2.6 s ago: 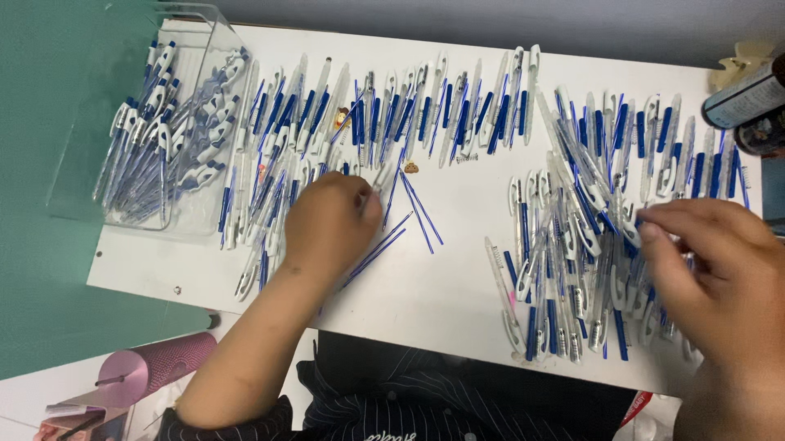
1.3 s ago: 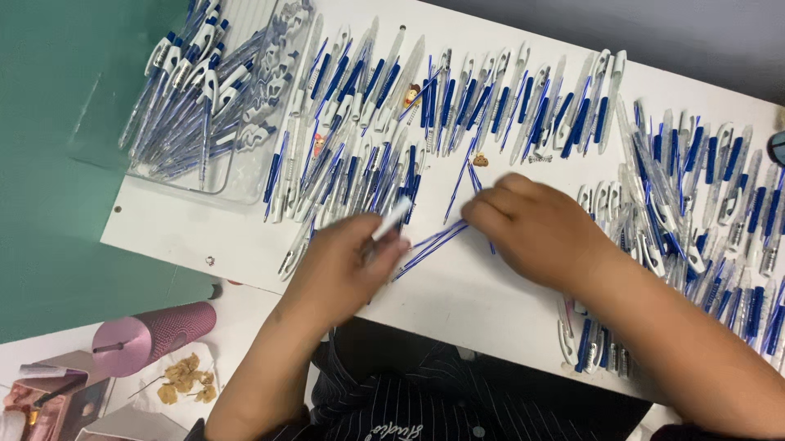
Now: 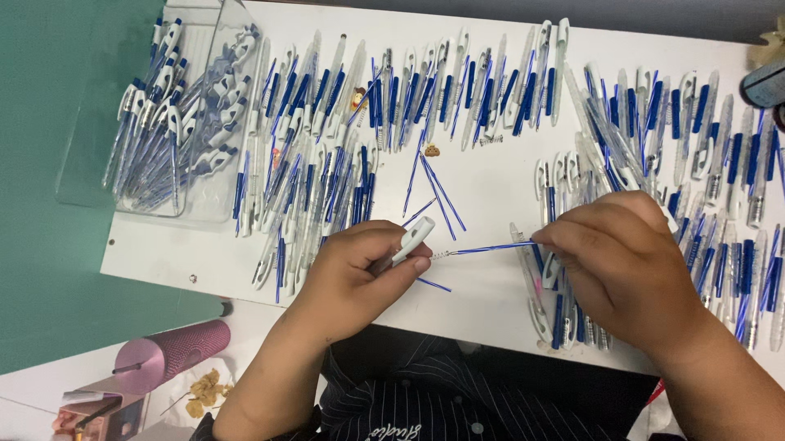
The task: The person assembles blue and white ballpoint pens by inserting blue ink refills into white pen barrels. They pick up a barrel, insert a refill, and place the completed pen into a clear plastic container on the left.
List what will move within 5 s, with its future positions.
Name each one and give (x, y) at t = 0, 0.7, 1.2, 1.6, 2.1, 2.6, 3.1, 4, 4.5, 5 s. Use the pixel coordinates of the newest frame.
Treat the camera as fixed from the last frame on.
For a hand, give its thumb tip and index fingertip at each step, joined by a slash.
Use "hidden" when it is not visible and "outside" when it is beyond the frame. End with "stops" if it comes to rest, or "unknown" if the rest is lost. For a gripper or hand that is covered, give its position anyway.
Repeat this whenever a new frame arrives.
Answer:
clear pen barrel with white clip: (405, 246) (419, 244) (441, 267) (455, 279) (434, 281) (446, 242) (538, 172) (531, 199) (536, 213) (542, 216)
thin blue ink refill: (491, 249) (488, 253) (525, 245) hidden hidden hidden hidden hidden hidden hidden
dark blue pen plunger: hidden hidden hidden hidden (542, 251) (542, 251) (555, 213) (616, 195) (624, 189) (617, 194)
left hand: (421, 261)/(426, 261) (448, 269)/(450, 254) (454, 283)/(456, 265) (468, 295)/(472, 269) (438, 289)/(459, 262) (439, 258)/(444, 252) (520, 184)/(531, 184) (521, 206)/(531, 206) (534, 223)/(535, 214) (535, 226)/(539, 217)
right hand: (564, 243)/(542, 237) (539, 251)/(526, 245) (594, 235)/(578, 232) (520, 281)/(498, 270) (581, 203)/(590, 166) (597, 255)/(589, 226) (541, 256)/(542, 241) (636, 188)/(619, 174) (666, 186)/(659, 175) (628, 187)/(633, 182)

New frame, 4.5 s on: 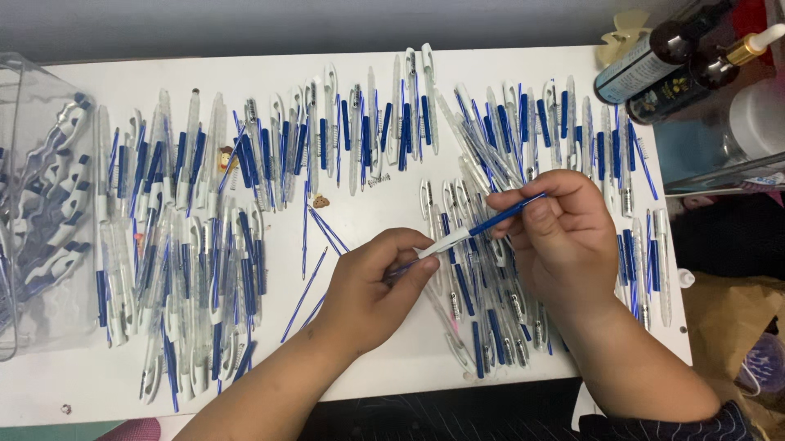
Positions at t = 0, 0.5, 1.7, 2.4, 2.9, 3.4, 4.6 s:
clear pen barrel with white clip: (432, 250) (438, 251) (448, 262) (448, 269) (446, 262) stops
dark blue pen plunger: (505, 214) (499, 222) (493, 231) (498, 254) (482, 247) (474, 231) hidden
left hand: (432, 261)/(431, 251) (434, 263)/(435, 253) (444, 285)/(435, 275) (443, 285)/(438, 268) (438, 279)/(432, 261) (444, 279)/(437, 276) (444, 280)/(436, 279)
right hand: (542, 204)/(535, 192) (509, 211)/(514, 202) (513, 208)/(492, 220) (529, 244)/(516, 245) (503, 241)/(484, 236) (481, 249)/(455, 210) (482, 231)/(483, 252)

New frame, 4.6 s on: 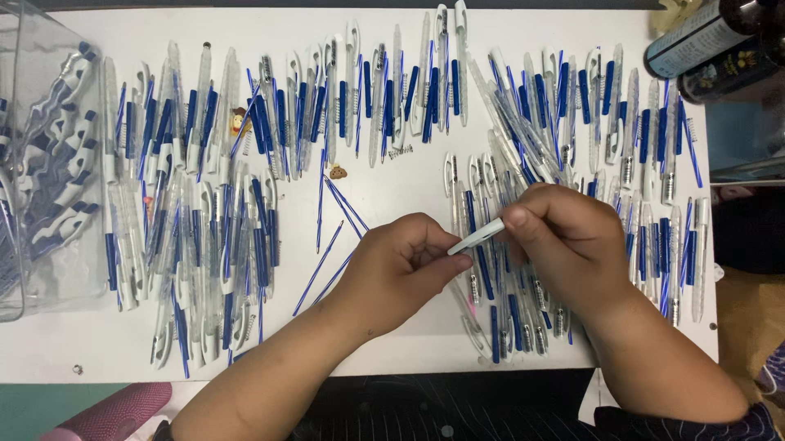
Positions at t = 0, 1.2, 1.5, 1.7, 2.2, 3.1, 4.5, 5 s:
clear pen barrel with white clip: (469, 241) (478, 234) (480, 233) (481, 233) (483, 241) (481, 235) (489, 245) (474, 230)
dark blue pen plunger: hidden (521, 205) (524, 205) (526, 204) (522, 218) (522, 204) (529, 218) (501, 201)
left hand: (465, 263)/(456, 261) (454, 263)/(468, 249) (457, 263)/(469, 250) (456, 265)/(466, 247) (461, 272)/(464, 256) (458, 266)/(463, 251) (466, 274)/(471, 265) (457, 259)/(465, 249)
right hand: (511, 214)/(510, 236) (536, 205)/(521, 195) (535, 200)/(519, 196) (539, 201)/(525, 193) (530, 210)/(532, 214) (533, 204)/(521, 194) (539, 211)/(522, 207) (513, 213)/(497, 191)

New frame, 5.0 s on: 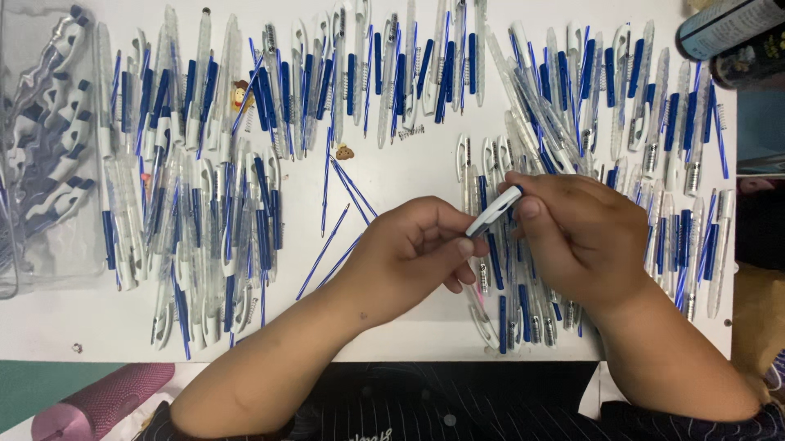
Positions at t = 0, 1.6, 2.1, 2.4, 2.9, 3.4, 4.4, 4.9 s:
clear pen barrel with white clip: (488, 217) outside hidden hidden hidden hidden hidden hidden
dark blue pen plunger: hidden (264, 324) (264, 324) (275, 318) (316, 289) (296, 355) stops
clear pen barrel with white clip: (480, 307) (480, 307) (480, 307) (480, 307) (480, 307) (430, 292) (405, 316) (396, 335)
small metal spring: hidden hidden hidden hidden hidden (447, 258) (427, 236) (383, 377)
left hand: (470, 247)/(478, 237) outside (205, 307)/(195, 264) (266, 324)/(265, 318) (306, 287)/(312, 274) (401, 313)/(413, 302) (394, 301)/(405, 292) (385, 329)/(398, 310)
right hand: (530, 200)/(515, 177) (718, 227)/(723, 197) (658, 320)/(655, 310) (612, 339)/(609, 330) (503, 333)/(504, 325) (468, 321)/(473, 309) (440, 223)/(443, 219) (411, 364)/(398, 356)

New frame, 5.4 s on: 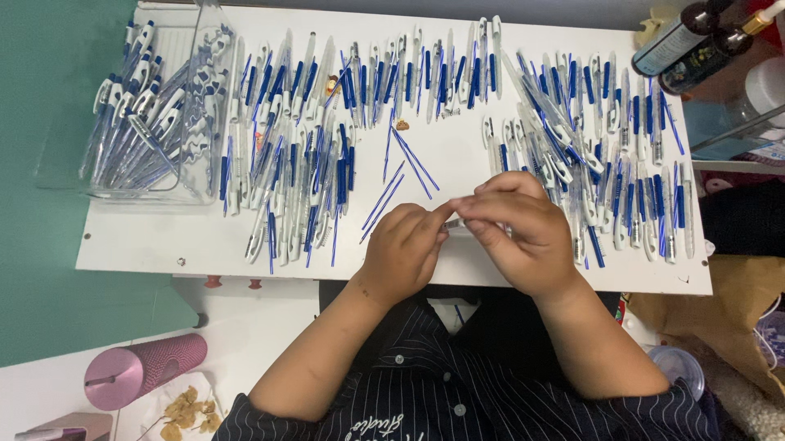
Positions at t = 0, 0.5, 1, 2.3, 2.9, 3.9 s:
clear pen barrel with white clip: (451, 225) (437, 205) (439, 207) (449, 218) (285, 246) (323, 230)
thin blue ink refill: (417, 159) (417, 159) (462, 138) hidden hidden hidden
left hand: (444, 229)/(454, 204) (424, 218)/(434, 193) (430, 215)/(434, 190) (435, 222)/(440, 202) (287, 259)/(286, 236) (325, 235)/(319, 219)
right hand: (466, 218)/(459, 209) (448, 189)/(446, 171) (495, 166)/(495, 159) (512, 219)/(505, 195) (417, 205)/(405, 195) (349, 174)/(332, 177)

